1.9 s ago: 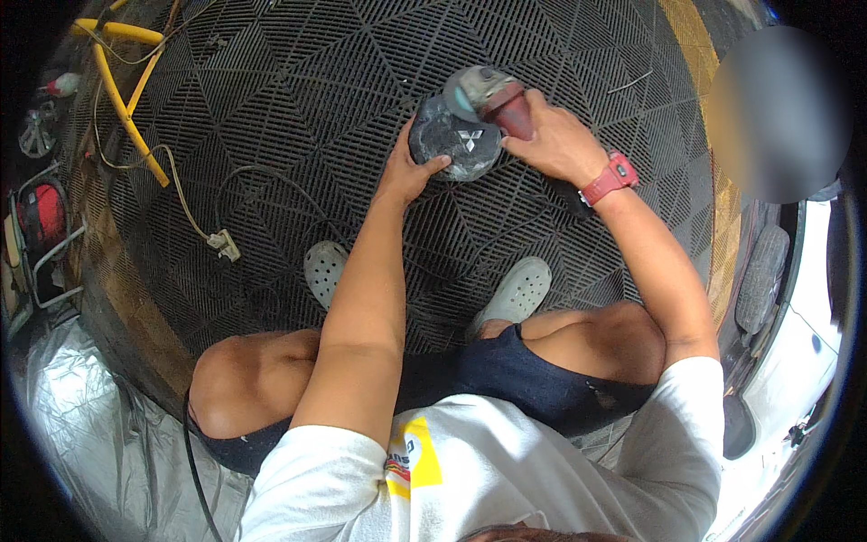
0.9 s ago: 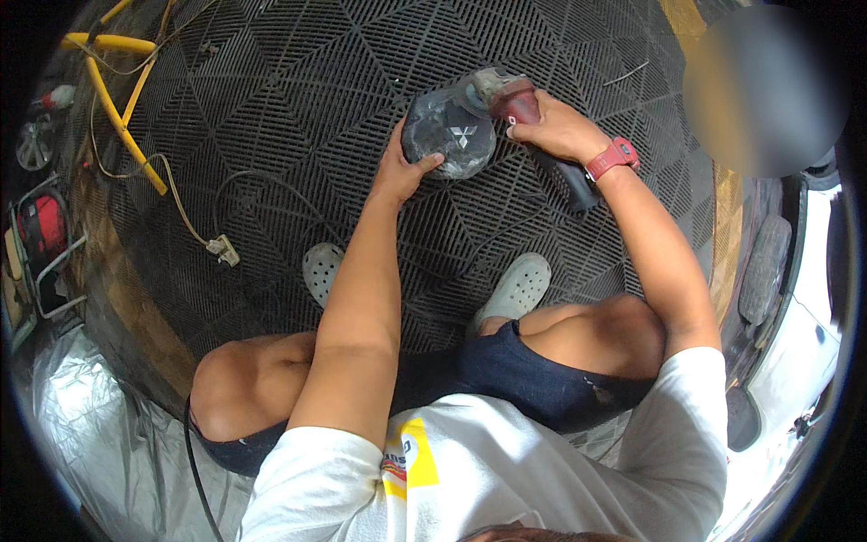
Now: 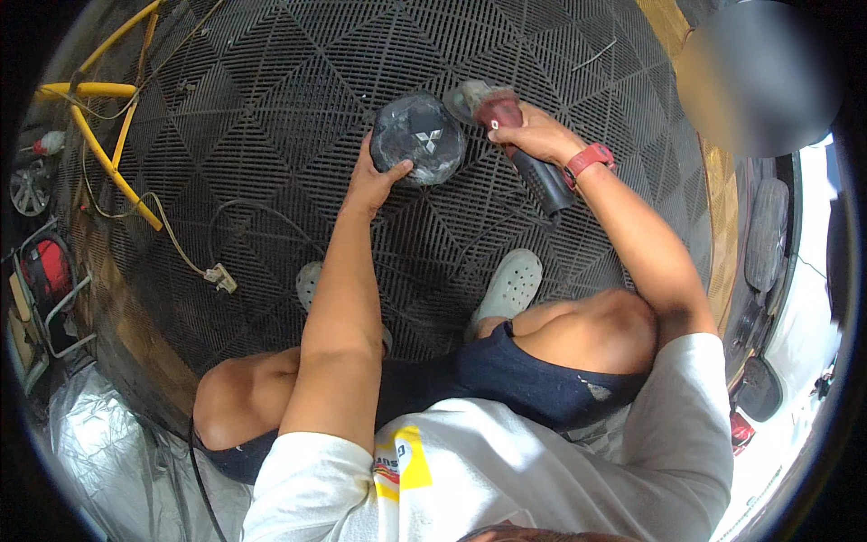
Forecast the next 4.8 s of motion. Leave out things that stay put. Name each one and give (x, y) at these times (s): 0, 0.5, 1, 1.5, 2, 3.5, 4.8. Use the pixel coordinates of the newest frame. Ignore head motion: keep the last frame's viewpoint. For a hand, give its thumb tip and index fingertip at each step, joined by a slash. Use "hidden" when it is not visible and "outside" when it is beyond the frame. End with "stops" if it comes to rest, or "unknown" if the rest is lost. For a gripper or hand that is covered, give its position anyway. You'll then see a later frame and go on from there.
red and black angle grinder: (501, 115) (498, 114) (459, 105) (457, 103) (471, 110) (458, 105) (458, 109)
right hand: (491, 137)/(494, 125) (493, 135)/(510, 107) (461, 128)/(476, 93) (456, 126)/(475, 93) (465, 133)/(487, 107) (456, 124)/(472, 87) (458, 128)/(472, 95)

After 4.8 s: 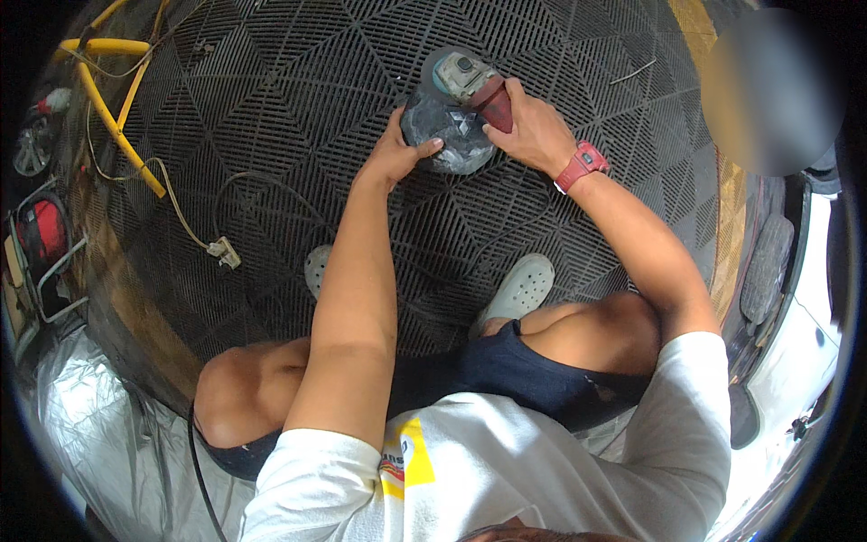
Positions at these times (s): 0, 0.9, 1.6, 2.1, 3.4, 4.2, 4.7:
black Mitsubishi wheel center cap: (448, 129) (445, 124) (445, 124) (440, 123) (447, 142) (459, 127) (466, 127)
red and black angle grinder: (494, 106) (521, 119) (527, 145) (537, 151) (568, 131) (526, 120) (566, 126)
left hand: (447, 145)/(401, 110) (440, 143)/(396, 109) (442, 143)/(402, 112) (436, 141)/(391, 111) (445, 150)/(418, 100) (458, 158)/(427, 103) (457, 161)/(422, 108)
right hand: (492, 125)/(510, 93) (509, 137)/(533, 114) (515, 162)/(535, 141) (523, 166)/(529, 155) (553, 142)/(552, 138) (524, 146)/(544, 118) (554, 146)/(569, 124)

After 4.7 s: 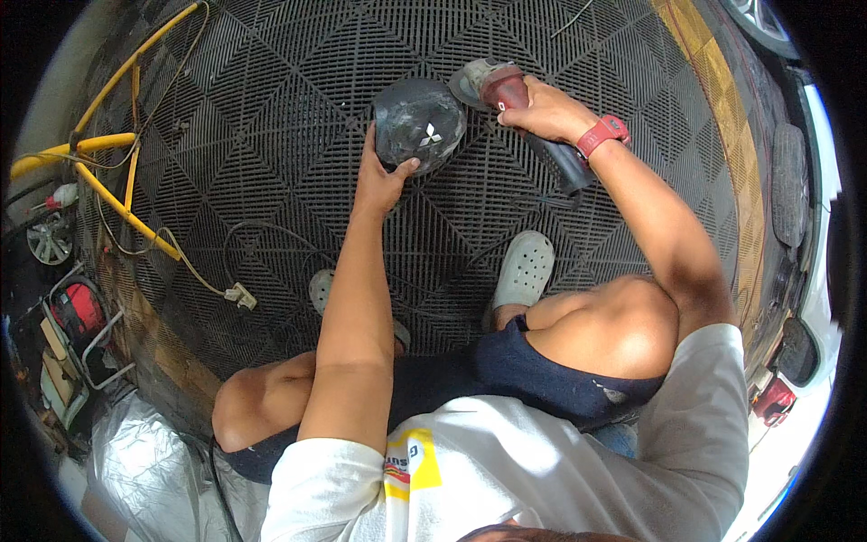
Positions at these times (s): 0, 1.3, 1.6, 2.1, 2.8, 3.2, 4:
red and black angle grinder: (508, 92) (476, 96) (473, 90) (482, 93) (486, 98) (497, 108) (516, 132)
left hand: (418, 161)/(374, 123) (417, 156)/(379, 124) (414, 149)/(379, 123) (401, 142)/(379, 127) (397, 138)/(381, 130) (397, 138)/(381, 129) (388, 130)/(377, 131)
right hand: (500, 116)/(514, 90) (480, 120)/(497, 87) (472, 115)/(494, 82) (478, 115)/(499, 87) (479, 120)/(500, 92) (491, 130)/(510, 104) (504, 153)/(521, 125)

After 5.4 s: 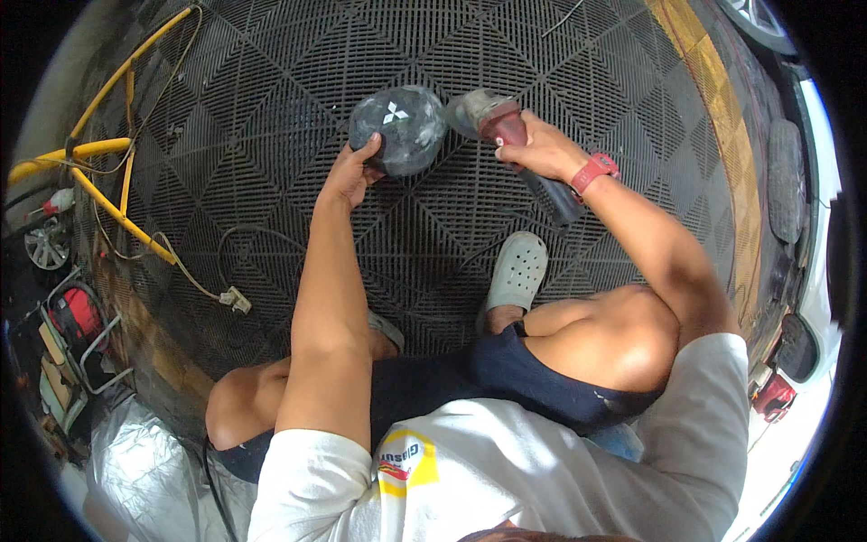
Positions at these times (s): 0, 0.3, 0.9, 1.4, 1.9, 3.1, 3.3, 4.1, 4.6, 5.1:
black Mitsubishi wheel center cap: (398, 131) (407, 132) (401, 139) (400, 136) (408, 129) (413, 129) stops
red and black angle grinder: (505, 130) (534, 127) (506, 145) (497, 156) (495, 152) (497, 150) (508, 148) (505, 166) (491, 172) (487, 167)
left hand: (380, 132)/(372, 131) (393, 140)/(383, 136) (386, 149)/(379, 147) (387, 148)/(380, 144) (398, 143)/(386, 140) (405, 142)/(391, 140) (405, 142)/(391, 140) (378, 136)/(397, 142) stops
right hand: (500, 149)/(514, 123) (521, 149)/(543, 118) (494, 161)/(516, 142) (487, 172)/(511, 151) (492, 168)/(513, 146) (493, 167)/(513, 140) (499, 165)/(520, 138) (502, 184)/(518, 153) (492, 191)/(506, 160) (488, 186)/(502, 154)

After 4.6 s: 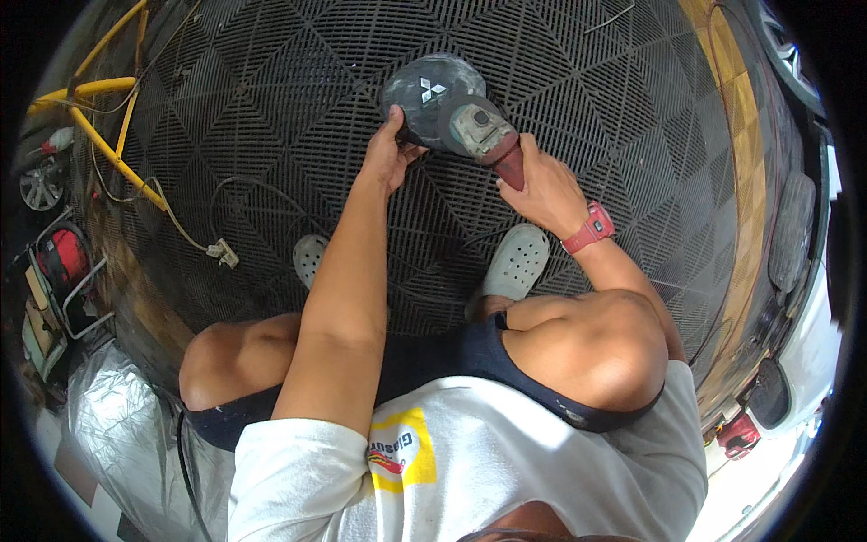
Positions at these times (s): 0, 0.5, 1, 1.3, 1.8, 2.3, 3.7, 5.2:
red and black angle grinder: (508, 160) (505, 154) (525, 164) (522, 139) (522, 151) (524, 134) (516, 136) (519, 147)
left hand: (395, 104)/(414, 113) (395, 104)/(414, 113) (395, 104)/(414, 115) (393, 105)/(414, 115) (388, 107)/(413, 115) (388, 111)/(410, 117) (397, 98)/(394, 108) (404, 108)/(384, 116)
right hand: (506, 180)/(526, 151) (503, 174)/(523, 144) (520, 181)/(541, 149) (515, 158)/(541, 135) (510, 166)/(538, 144) (507, 149)/(529, 132) (512, 153)/(538, 133) (512, 162)/(535, 136)

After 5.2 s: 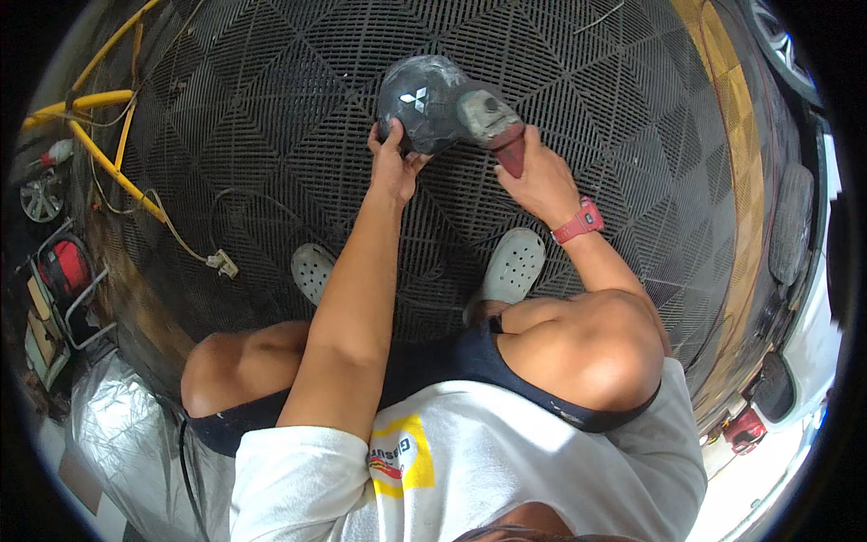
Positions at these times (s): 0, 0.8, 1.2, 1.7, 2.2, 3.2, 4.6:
black Mitsubishi wheel center cap: (425, 104) (428, 99) (436, 92) (440, 86) (432, 80) (437, 79) (433, 89)
red and black angle grinder: (509, 150) (518, 158) (532, 155) (528, 158) (525, 151) (534, 133) (540, 121)
left hand: (394, 116)/(377, 124) (396, 117)/(385, 124) (416, 105)/(383, 126) (421, 92)/(397, 112) (415, 80)/(417, 100) (417, 77)/(419, 100) (419, 95)/(397, 113)
right hand: (502, 165)/(525, 139) (510, 171)/(536, 150) (517, 166)/(547, 148) (515, 171)/(540, 149) (514, 165)/(541, 143) (518, 150)/(545, 132) (526, 138)/(554, 124)

